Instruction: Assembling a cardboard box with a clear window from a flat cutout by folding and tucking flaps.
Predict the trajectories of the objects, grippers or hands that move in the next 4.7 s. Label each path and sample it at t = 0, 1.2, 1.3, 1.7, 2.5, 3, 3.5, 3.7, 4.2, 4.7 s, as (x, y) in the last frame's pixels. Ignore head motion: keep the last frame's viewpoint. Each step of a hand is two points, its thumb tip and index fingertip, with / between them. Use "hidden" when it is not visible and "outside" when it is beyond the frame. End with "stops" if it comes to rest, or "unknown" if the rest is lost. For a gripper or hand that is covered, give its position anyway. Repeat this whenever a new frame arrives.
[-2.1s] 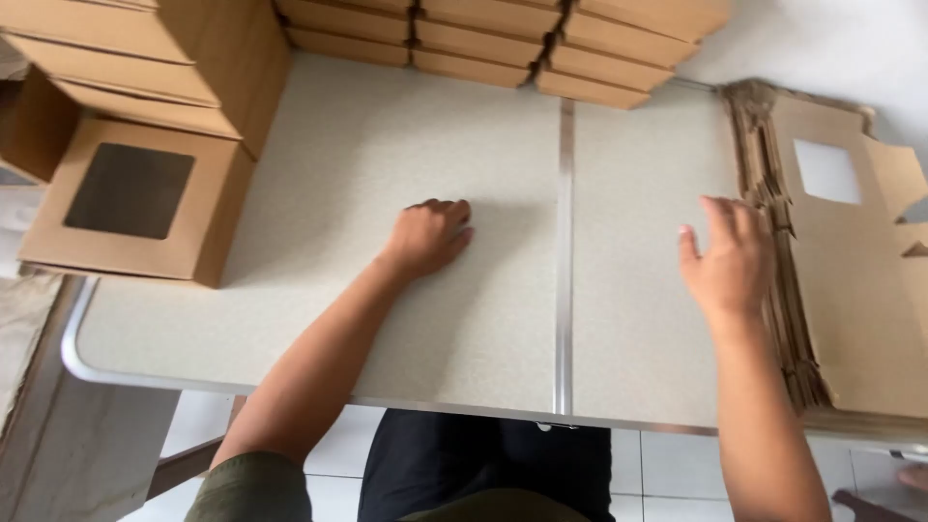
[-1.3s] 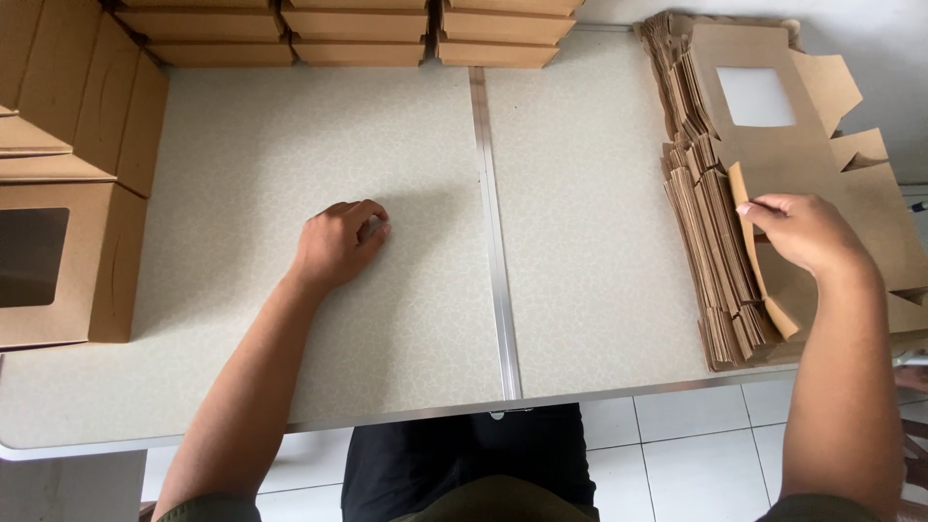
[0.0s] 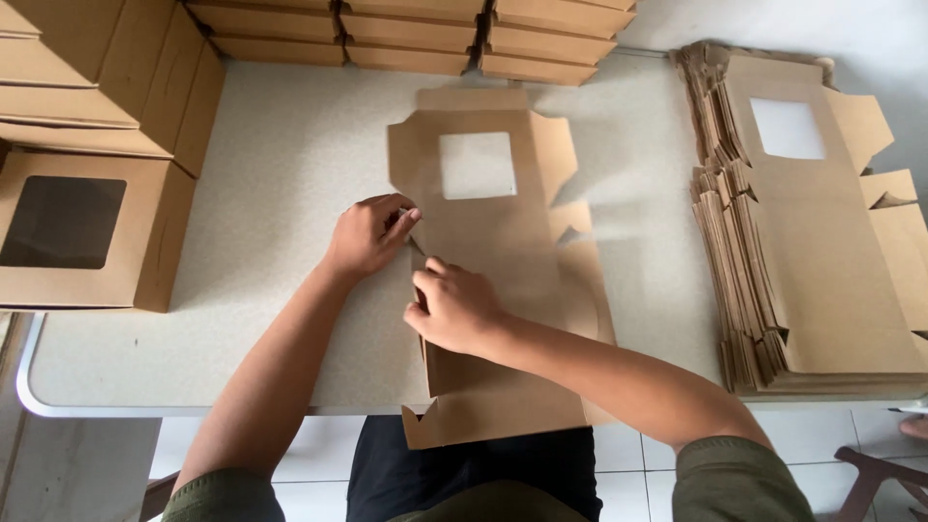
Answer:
brown cardboard box cutout with clear window: (493, 261) (476, 247) (478, 249) (477, 248) (478, 247) (465, 248) (471, 240) stops
left hand: (418, 211)/(413, 210) (400, 200)/(398, 152) (401, 195)/(401, 149) (416, 140)/(414, 112) (450, 166)/(421, 107) (429, 179)/(422, 120) (433, 191)/(419, 119) (432, 193)/(419, 113) (437, 184)/(413, 105) (435, 119)/(413, 92)
right hand: (412, 311)/(429, 304) (536, 193)/(549, 156) (544, 182)/(556, 150) (544, 140)/(559, 105) (503, 160)/(510, 121) (519, 184)/(522, 133) (517, 172)/(523, 126) (518, 165)/(522, 124) (516, 189)/(521, 123) (519, 132)/(527, 109)

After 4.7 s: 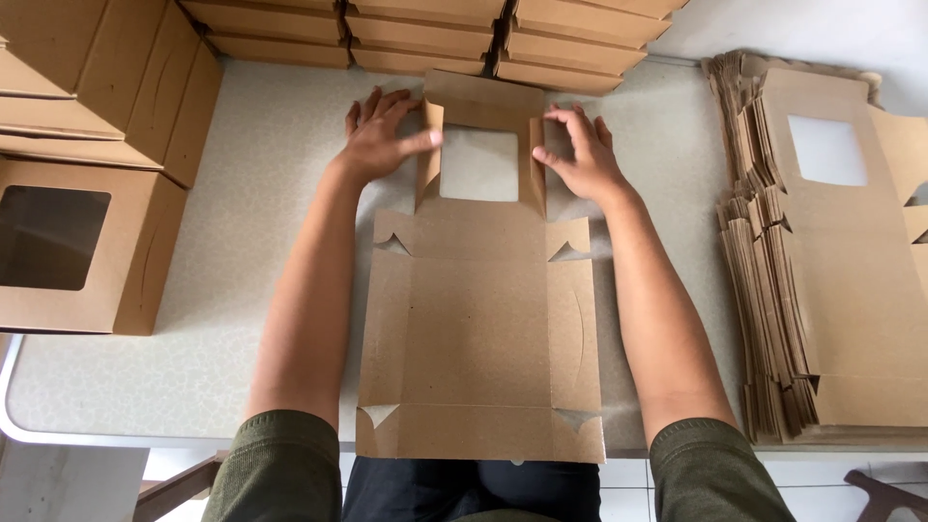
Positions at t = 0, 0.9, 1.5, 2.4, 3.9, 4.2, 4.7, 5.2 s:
brown cardboard box cutout with clear window: (478, 262) (472, 261) (469, 264) (473, 279) (471, 283) (474, 280) (480, 259) (479, 248)
left hand: (443, 134)/(421, 99) (443, 129)/(429, 65) (441, 127)/(436, 101) (436, 159)/(436, 124) (473, 179)/(461, 130) (477, 183)/(462, 128) (479, 200)/(462, 110) (463, 186)/(464, 109)
right hand: (535, 148)/(544, 122) (540, 137)/(556, 79) (538, 138)/(525, 114) (506, 153)/(495, 129) (481, 182)/(499, 131) (481, 182)/(508, 133) (481, 187)/(509, 117) (495, 177)/(507, 107)

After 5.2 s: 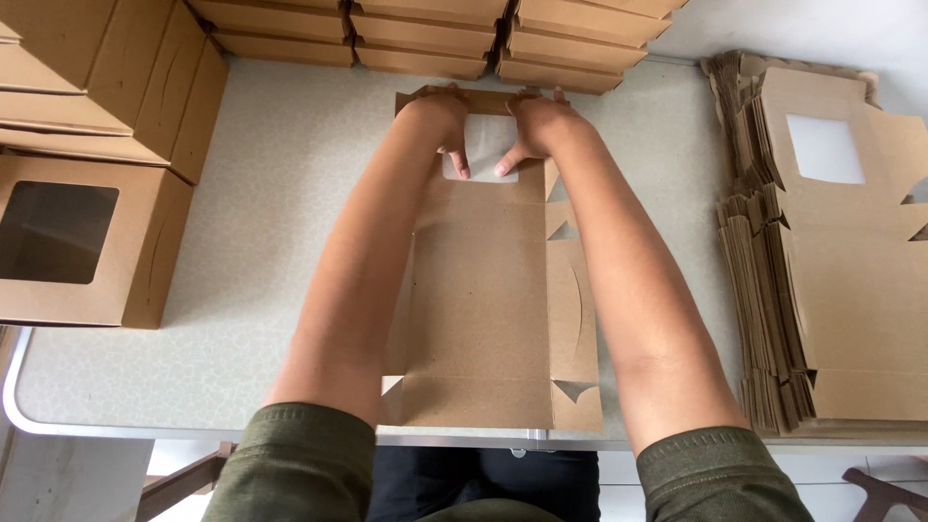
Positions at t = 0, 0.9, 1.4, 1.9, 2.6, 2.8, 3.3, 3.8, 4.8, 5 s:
brown cardboard box cutout with clear window: (480, 245) (476, 241) (490, 235) (487, 241) (486, 233) (486, 233) (488, 233) (485, 239) (498, 238) (497, 237)
left hand: (465, 185)/(465, 108) (407, 202)/(408, 189) (411, 213)/(410, 168) (432, 227)/(435, 215) (425, 228)/(425, 203) (427, 224)/(426, 195) (420, 219)/(414, 199) (397, 268)/(412, 282) (434, 311)/(454, 266) (429, 348)/(454, 253)
right hand: (496, 176)/(508, 106) (488, 173)/(512, 117) (578, 196)/(590, 196) (547, 217)/(549, 214) (551, 230)/(550, 200) (550, 230)/(551, 201) (558, 213)/(561, 208) (584, 268)/(598, 286) (544, 350)/(549, 283) (551, 380)/(546, 283)

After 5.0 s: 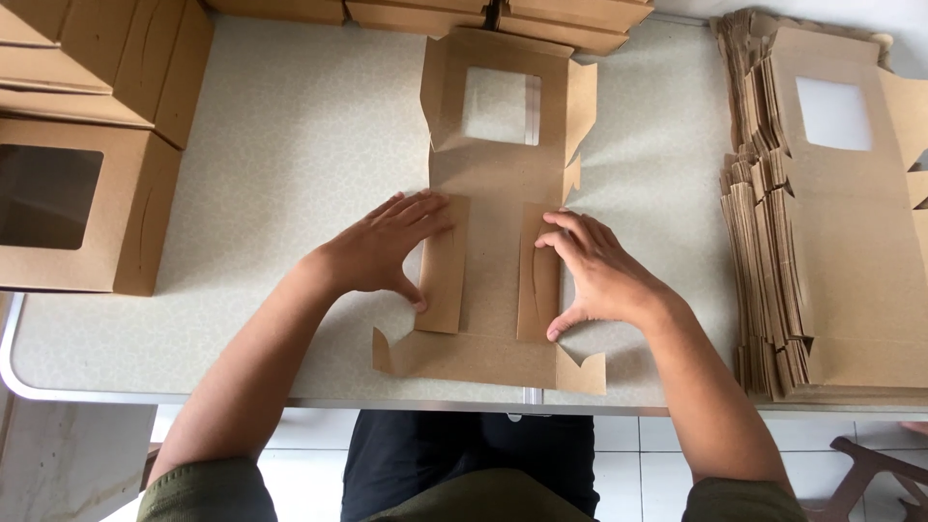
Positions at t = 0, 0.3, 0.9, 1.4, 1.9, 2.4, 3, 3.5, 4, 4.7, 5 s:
brown cardboard box cutout with clear window: (496, 202) (491, 200) (491, 198) (491, 195) (486, 198) (480, 203) (474, 202) (476, 224) (468, 211) (473, 204) (475, 212)
left hand: (427, 315)/(452, 219) (431, 323)/(447, 208) (426, 326)/(438, 212) (423, 299)/(438, 204) (444, 301)/(448, 189) (421, 276)/(411, 222) (345, 259)/(373, 224) (381, 366)/(384, 305) (384, 364)/(375, 298) (415, 374)/(416, 332) (408, 380)/(424, 336)
right hand: (549, 347)/(546, 250) (545, 332)/(540, 241) (549, 332)/(546, 229) (545, 279)/(550, 213) (548, 261)/(551, 213) (552, 290)/(571, 271) (587, 296)/(561, 288) (559, 384)/(538, 333) (591, 369)/(551, 338) (569, 335)/(565, 354) (578, 349)/(557, 365)

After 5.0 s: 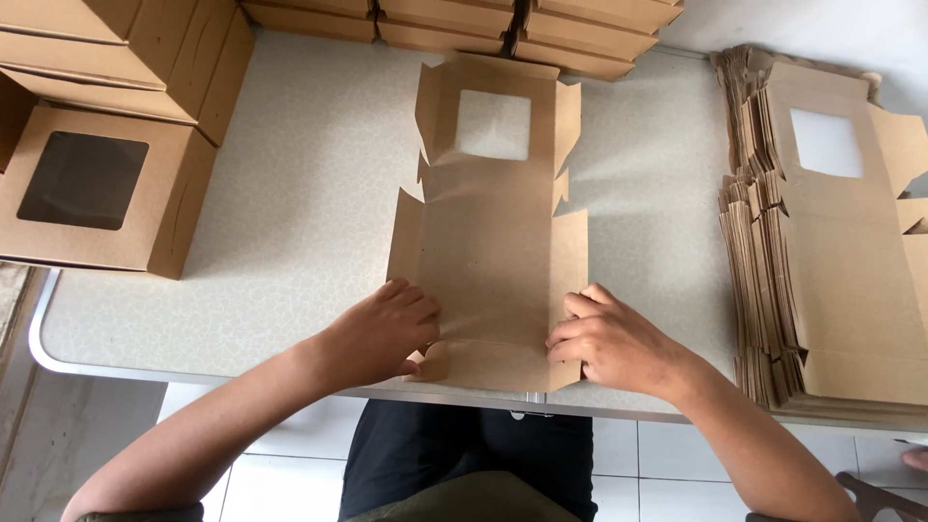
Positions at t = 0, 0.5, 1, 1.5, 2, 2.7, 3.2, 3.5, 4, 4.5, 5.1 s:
left hand: (417, 374)/(434, 332) (411, 348)/(425, 324) (401, 344)/(404, 332) (408, 342)/(411, 323) (408, 344)/(410, 318) (396, 354)/(401, 259) (392, 348)/(398, 256) (394, 338)/(400, 255) (404, 350)/(407, 263) (440, 409)/(454, 319) (433, 352)/(412, 327)
right hand: (583, 349)/(561, 363) (581, 341)/(545, 354) (569, 371)/(549, 367) (559, 371)/(540, 372) (518, 380)/(526, 356) (518, 391)/(517, 329) (523, 365)/(536, 338) (523, 354)/(531, 334) (517, 345)/(531, 332) (555, 402)/(561, 361) (563, 353)/(601, 338)

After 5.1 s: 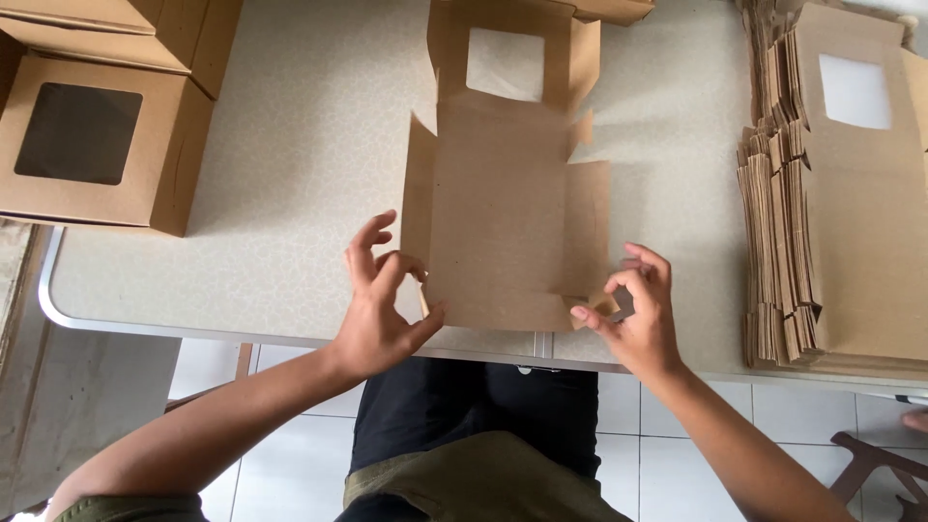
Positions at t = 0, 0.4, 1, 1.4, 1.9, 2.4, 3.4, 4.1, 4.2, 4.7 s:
brown cardboard box cutout with clear window: (502, 152) (497, 155) (491, 155) (491, 155) (492, 155) (491, 154) (482, 154) (477, 149) stops
left hand: (442, 306)/(421, 280) (459, 319)/(425, 283) (449, 318)/(413, 247) (419, 345)/(423, 269) (426, 331)/(419, 257) (419, 293)/(406, 257) (417, 291)/(412, 266) (416, 265)/(412, 245) (416, 263)/(409, 243) (393, 250)/(384, 247)
right hand: (573, 309)/(612, 294) (574, 313)/(608, 301) (547, 351)/(584, 276) (572, 337)/(586, 277) (568, 310)/(575, 268) (549, 301)/(559, 266) (538, 298)/(546, 261) (515, 317)/(512, 254) (521, 309)/(524, 250) (531, 263)/(535, 251)

